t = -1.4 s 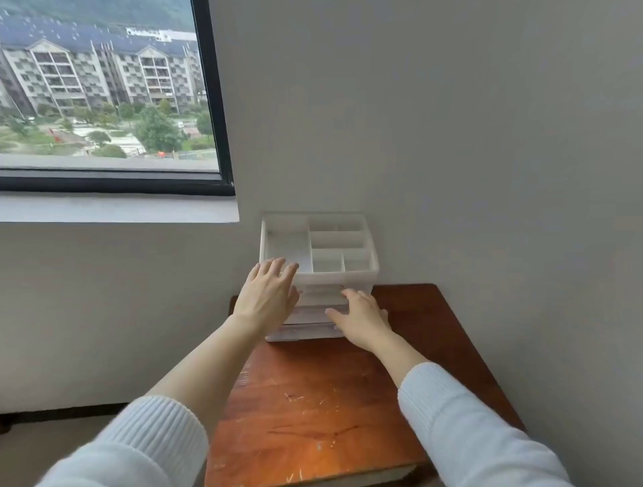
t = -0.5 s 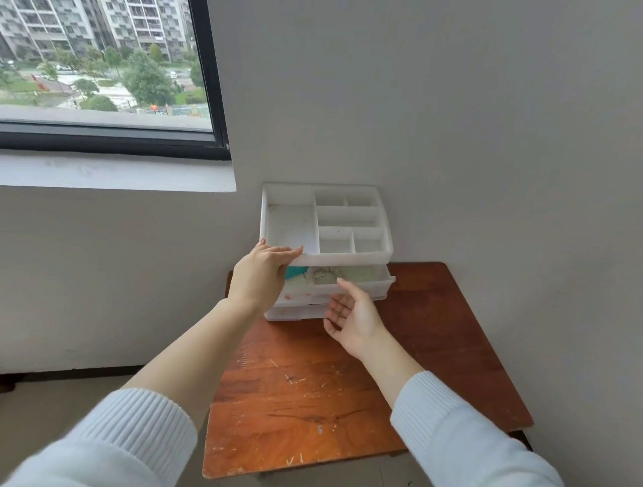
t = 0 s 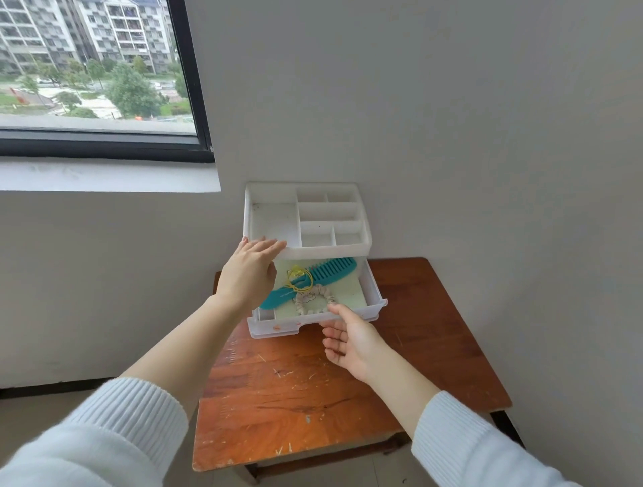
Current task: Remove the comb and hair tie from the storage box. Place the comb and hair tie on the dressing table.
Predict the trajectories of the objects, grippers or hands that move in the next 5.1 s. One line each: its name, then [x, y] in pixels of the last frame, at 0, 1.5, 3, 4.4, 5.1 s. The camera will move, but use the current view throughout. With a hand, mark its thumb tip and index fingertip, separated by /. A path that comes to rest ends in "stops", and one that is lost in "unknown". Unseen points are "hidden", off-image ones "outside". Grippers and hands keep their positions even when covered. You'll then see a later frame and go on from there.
gray and yellow hair tie: [310, 293] [346, 268] hidden hidden hidden
left hand: [268, 257]/[282, 239] [295, 290]/[291, 281] unknown
right hand: [328, 306]/[319, 324] [351, 260]/[355, 262] unknown

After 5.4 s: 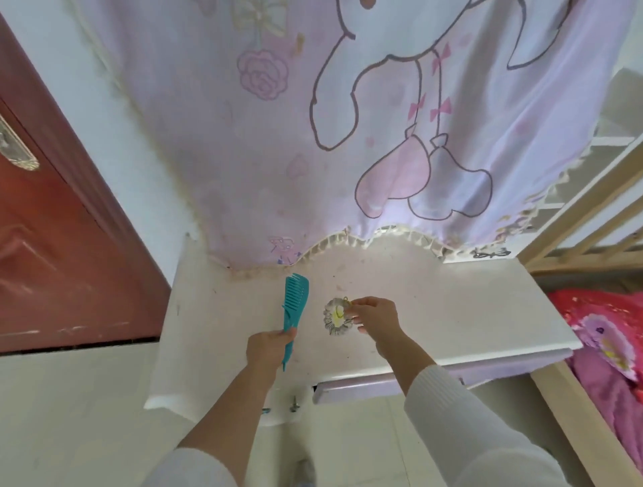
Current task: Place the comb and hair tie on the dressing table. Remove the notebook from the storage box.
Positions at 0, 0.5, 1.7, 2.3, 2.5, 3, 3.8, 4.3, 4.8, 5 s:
teal combs: [292, 315] [303, 301] [289, 336] hidden hidden hidden hidden hidden hidden hidden
gray and yellow hair tie: [339, 315] [335, 303] [331, 339] hidden hidden hidden hidden hidden hidden hidden
left hand: [297, 330]/[293, 338] [287, 326]/[294, 332] [427, 458]/[436, 450] unknown
right hand: [345, 311]/[348, 309] [343, 309]/[343, 307] outside unknown

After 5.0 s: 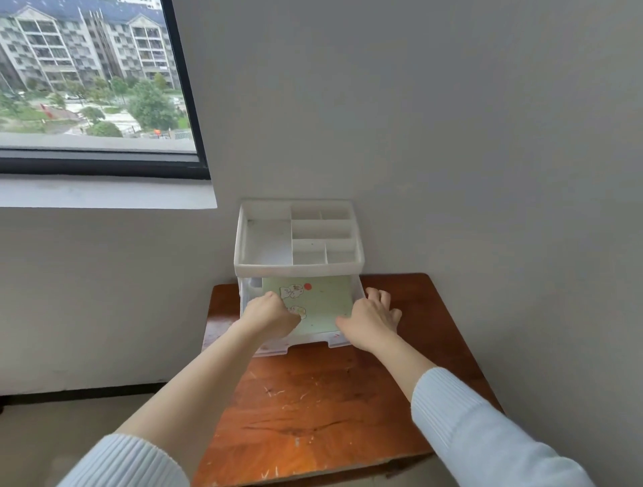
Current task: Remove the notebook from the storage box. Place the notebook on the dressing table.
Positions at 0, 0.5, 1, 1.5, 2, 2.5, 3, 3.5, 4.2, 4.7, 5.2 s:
light green notebook: [308, 304] [309, 304] [308, 305] [306, 302] [306, 308] [306, 329] [302, 299] [270, 404] hidden hidden hidden
left hand: [293, 313]/[282, 301] [297, 305]/[272, 298] [300, 307]/[273, 304] [261, 300]/[272, 298] [263, 313]/[265, 316] [264, 342]/[269, 334] [264, 308]/[270, 297] [221, 441]/[221, 426] unknown
right hand: [341, 315]/[354, 308] [332, 309]/[346, 308] [330, 310]/[347, 309] [337, 313]/[349, 309] [354, 305]/[375, 323] [350, 344]/[347, 339] [344, 313]/[348, 317] [311, 378]/[303, 374] unknown

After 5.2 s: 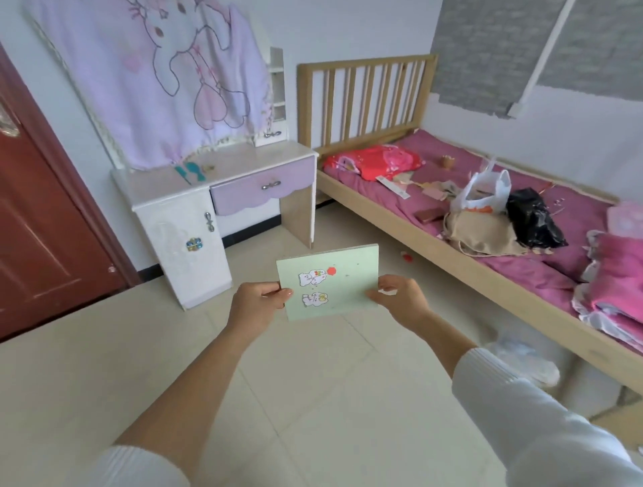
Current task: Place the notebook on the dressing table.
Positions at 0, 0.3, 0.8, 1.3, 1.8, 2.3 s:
light green notebook: [329, 281] [283, 210] [247, 140] [245, 139] [241, 155] [238, 157]
left hand: [289, 292]/[295, 291] [253, 216]/[259, 211] [228, 147]/[231, 148] [239, 149]/[237, 154] [235, 163]/[231, 164] [233, 164]/[230, 165]
right hand: [366, 292]/[368, 294] [312, 216]/[313, 216] [265, 144]/[267, 143] [256, 145]/[256, 147] [251, 152]/[252, 155] [251, 156]/[250, 158]

